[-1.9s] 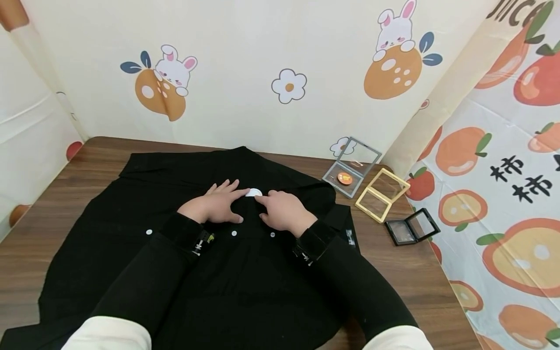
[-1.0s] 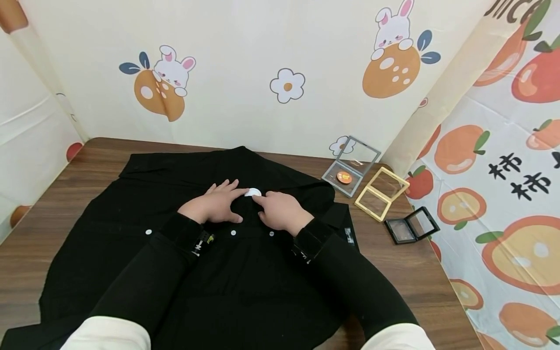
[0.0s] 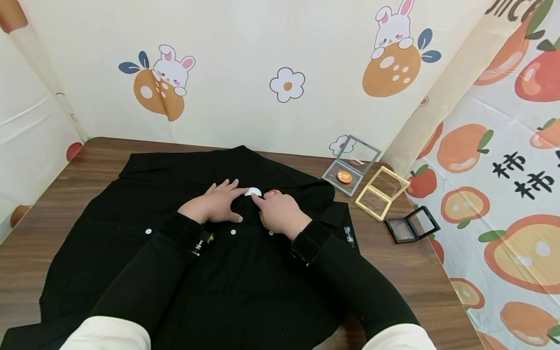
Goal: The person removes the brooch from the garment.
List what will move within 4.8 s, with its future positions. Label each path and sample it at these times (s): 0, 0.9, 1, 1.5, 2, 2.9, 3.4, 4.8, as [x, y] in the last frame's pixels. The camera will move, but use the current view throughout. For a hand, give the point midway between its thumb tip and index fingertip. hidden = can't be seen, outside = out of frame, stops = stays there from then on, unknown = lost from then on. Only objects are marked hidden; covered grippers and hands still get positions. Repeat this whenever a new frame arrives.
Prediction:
purple and yellow round brooch with white back: [254, 193] [253, 192] [253, 192] [254, 192] [255, 191] [245, 191] [242, 184] [261, 199]
left hand: [244, 204] [245, 204] [244, 203] [246, 190] [247, 190] [237, 188] [236, 181] [250, 203]
right hand: [254, 205] [256, 210] [256, 211] [255, 211] [254, 212] [254, 213] [258, 211] [264, 200]

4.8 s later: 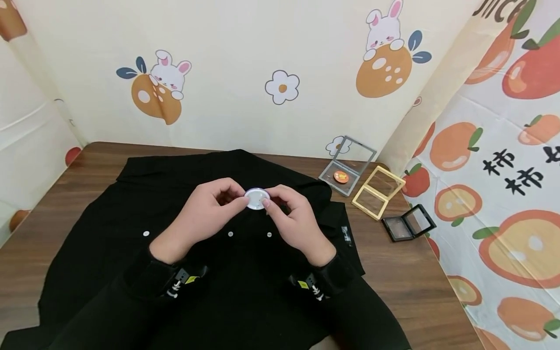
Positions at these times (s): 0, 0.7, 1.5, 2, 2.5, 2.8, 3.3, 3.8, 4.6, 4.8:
purple and yellow round brooch with white back: [256, 198] [258, 200] [259, 201] [260, 202] [262, 203] [261, 203] [261, 203] [259, 202] [265, 211] [267, 212]
left hand: [246, 202] [247, 204] [248, 204] [249, 206] [251, 207] [251, 207] [250, 206] [249, 205] [255, 210] [257, 212]

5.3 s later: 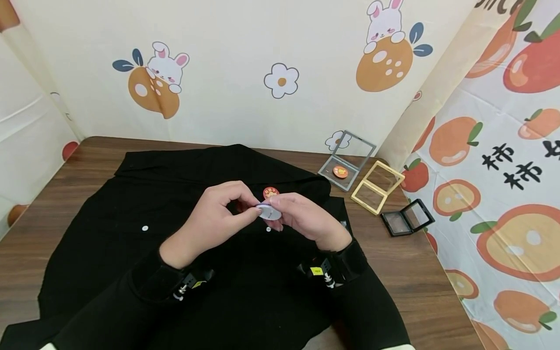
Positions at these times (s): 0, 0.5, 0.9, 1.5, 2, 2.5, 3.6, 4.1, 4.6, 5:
purple and yellow round brooch with white back: [269, 212] [271, 212] [270, 211] [268, 208] [286, 213] [301, 218] [356, 186] hidden hidden hidden
left hand: [258, 212] [258, 212] [249, 199] [252, 206] [243, 216] stops
right hand: [267, 209] [267, 209] [264, 208] [265, 207] [279, 219] [297, 222] [361, 192] [368, 196] [367, 197] [370, 192]

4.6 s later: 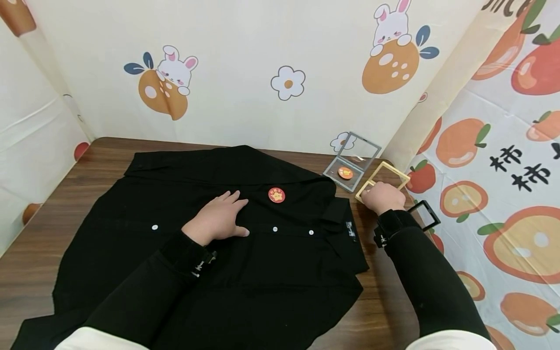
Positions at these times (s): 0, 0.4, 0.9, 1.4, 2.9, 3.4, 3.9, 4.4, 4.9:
right hand: [372, 198] [375, 193] [377, 190] [368, 189] [286, 197] [281, 198] [279, 195] [278, 194] [282, 192]

